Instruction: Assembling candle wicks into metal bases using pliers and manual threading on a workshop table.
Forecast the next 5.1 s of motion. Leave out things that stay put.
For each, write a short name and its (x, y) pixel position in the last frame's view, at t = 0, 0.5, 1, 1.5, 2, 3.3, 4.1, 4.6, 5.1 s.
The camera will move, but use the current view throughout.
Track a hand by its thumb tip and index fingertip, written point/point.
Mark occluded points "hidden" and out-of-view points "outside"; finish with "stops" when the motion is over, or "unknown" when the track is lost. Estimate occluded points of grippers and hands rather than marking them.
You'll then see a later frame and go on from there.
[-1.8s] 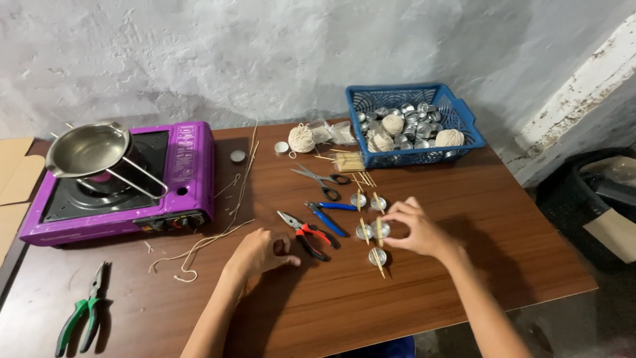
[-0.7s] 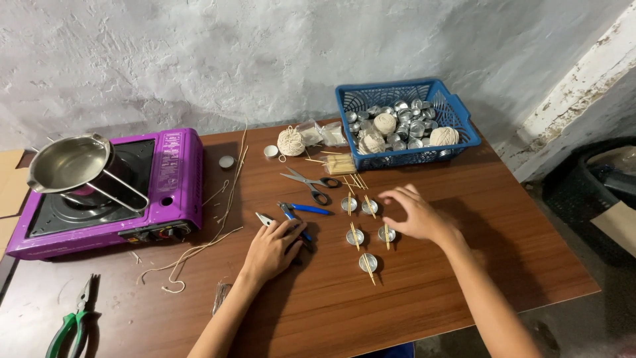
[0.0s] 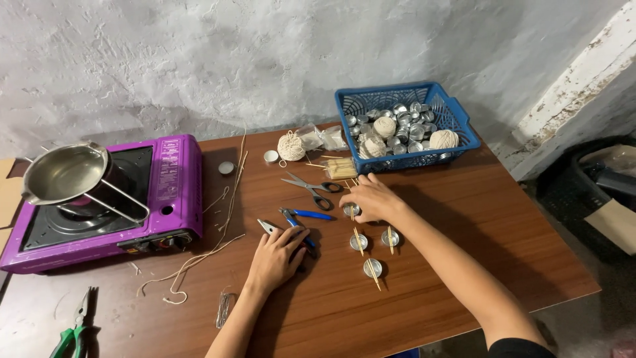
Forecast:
red and black pliers: (272, 230) (272, 230) (272, 230) (272, 230) (272, 230) (283, 219) stops
right hand: (358, 221)/(345, 205) (358, 224)/(339, 210) (367, 218)/(349, 202) (405, 258)/(401, 231) (395, 250)/(393, 232) (415, 168)/(413, 162) (408, 151)/(417, 137) (403, 145)/(422, 137) (420, 152)/(435, 142)

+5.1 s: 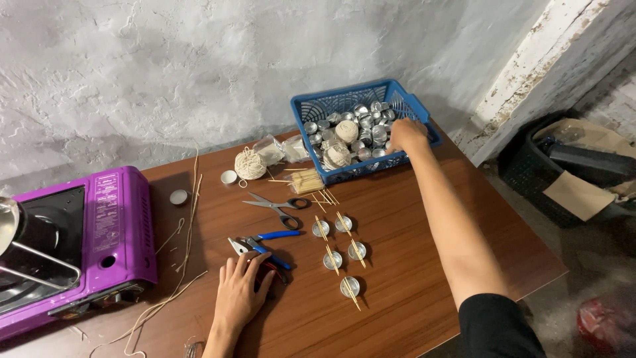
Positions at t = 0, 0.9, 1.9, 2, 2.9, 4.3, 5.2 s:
empty aluminium tealight cup: hidden (380, 133) (288, 286) (280, 298) (278, 330) stops
red and black pliers: (243, 251) (243, 251) (235, 276) (228, 285) stops
small bundle of thin wire: (194, 350) (194, 350) (194, 350) hidden hidden (208, 282) (218, 296)
left hand: (272, 273)/(266, 254) (271, 273)/(267, 253) (251, 283)/(241, 272) (242, 289)/(229, 280) (201, 326)/(191, 322) (186, 287)/(187, 285) (235, 275)/(229, 269)
right hand: (385, 155)/(399, 143) (379, 150)/(379, 135) (290, 306)/(272, 271) (282, 320)/(262, 285) (272, 335)/(260, 306) (217, 298)/(213, 289) (244, 269)/(241, 261)

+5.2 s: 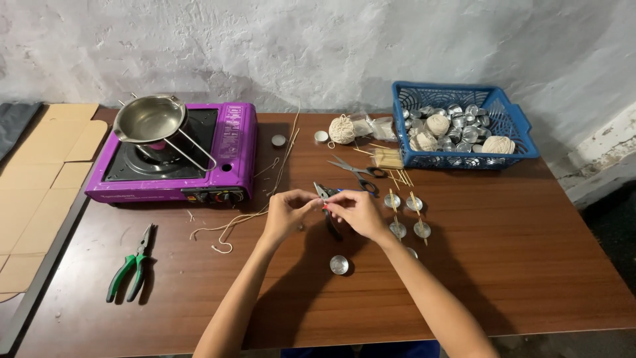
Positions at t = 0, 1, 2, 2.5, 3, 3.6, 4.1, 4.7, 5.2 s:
blue-handled cutters: (338, 193) (338, 193) (344, 198) (353, 193) (346, 214) stops
small bundle of thin wire: (300, 221) (281, 211) stops
right hand: (328, 206)/(326, 199) (332, 209)/(331, 207) (347, 218)/(350, 203) (353, 209)/(360, 207) (351, 222)/(362, 227) (349, 220)/(356, 218) (348, 217)/(348, 212) (347, 222)/(348, 216) (348, 224)/(350, 214)

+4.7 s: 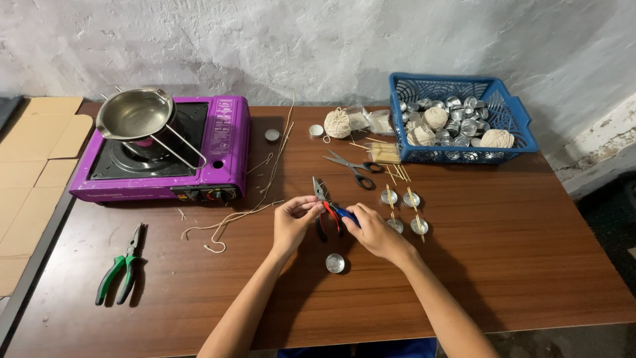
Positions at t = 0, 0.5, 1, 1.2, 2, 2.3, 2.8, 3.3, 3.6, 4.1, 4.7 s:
blue-handled cutters: (344, 213) (345, 212) (353, 215) (350, 219) (348, 195) (342, 190) (349, 193) stops
short thin wick piece: (321, 203) (321, 203) (306, 206) (306, 194) (302, 196) (306, 197) (307, 200) (307, 201) (307, 201) (308, 202) (307, 195)
left hand: (324, 205)/(317, 198) (325, 207)/(318, 198) (308, 210)/(302, 200) (309, 198)/(305, 191) (301, 199)/(303, 196) (304, 201)/(305, 200) (307, 201)/(306, 204) (309, 203)/(307, 205) (310, 203)/(309, 204) (310, 203)/(309, 204) (306, 200)/(305, 196)
right hand: (343, 220)/(344, 214) (345, 222)/(347, 212) (354, 223)/(357, 209) (351, 230)/(354, 214) (343, 208)/(358, 197) (335, 199)/(355, 189) (364, 145)/(367, 148) (365, 144)/(366, 150) (354, 148)/(358, 147) (356, 150)/(361, 149) (349, 148)/(348, 145)

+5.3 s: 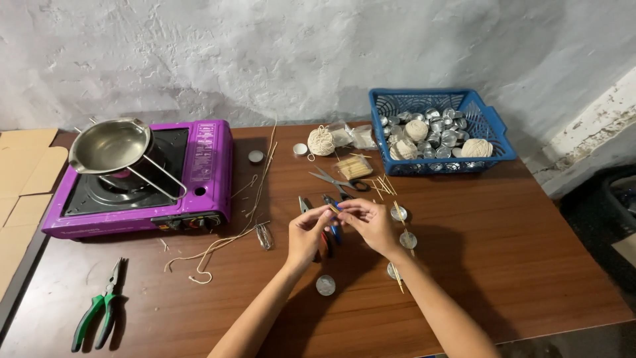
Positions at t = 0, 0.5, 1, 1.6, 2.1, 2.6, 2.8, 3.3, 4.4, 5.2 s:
short thin wick piece: (328, 208) (327, 219) stops
tiny metal wick base: (338, 207) (333, 220) stops
left hand: (331, 212)/(330, 205) (327, 219)/(328, 219) (329, 222)/(330, 219) (332, 222)/(332, 220) (332, 223)/(333, 220) (334, 226)/(334, 220) (334, 226)/(333, 220) (334, 225)/(332, 221) (330, 222)/(328, 221) (333, 232)/(331, 228)
right hand: (337, 215)/(338, 205) (333, 223)/(332, 214) (334, 223)/(332, 218) (337, 223)/(333, 218) (338, 225)/(334, 217) (338, 225)/(334, 217) (337, 225)/(334, 217) (337, 224)/(334, 223) (335, 225)/(332, 219) (339, 220)/(335, 217)

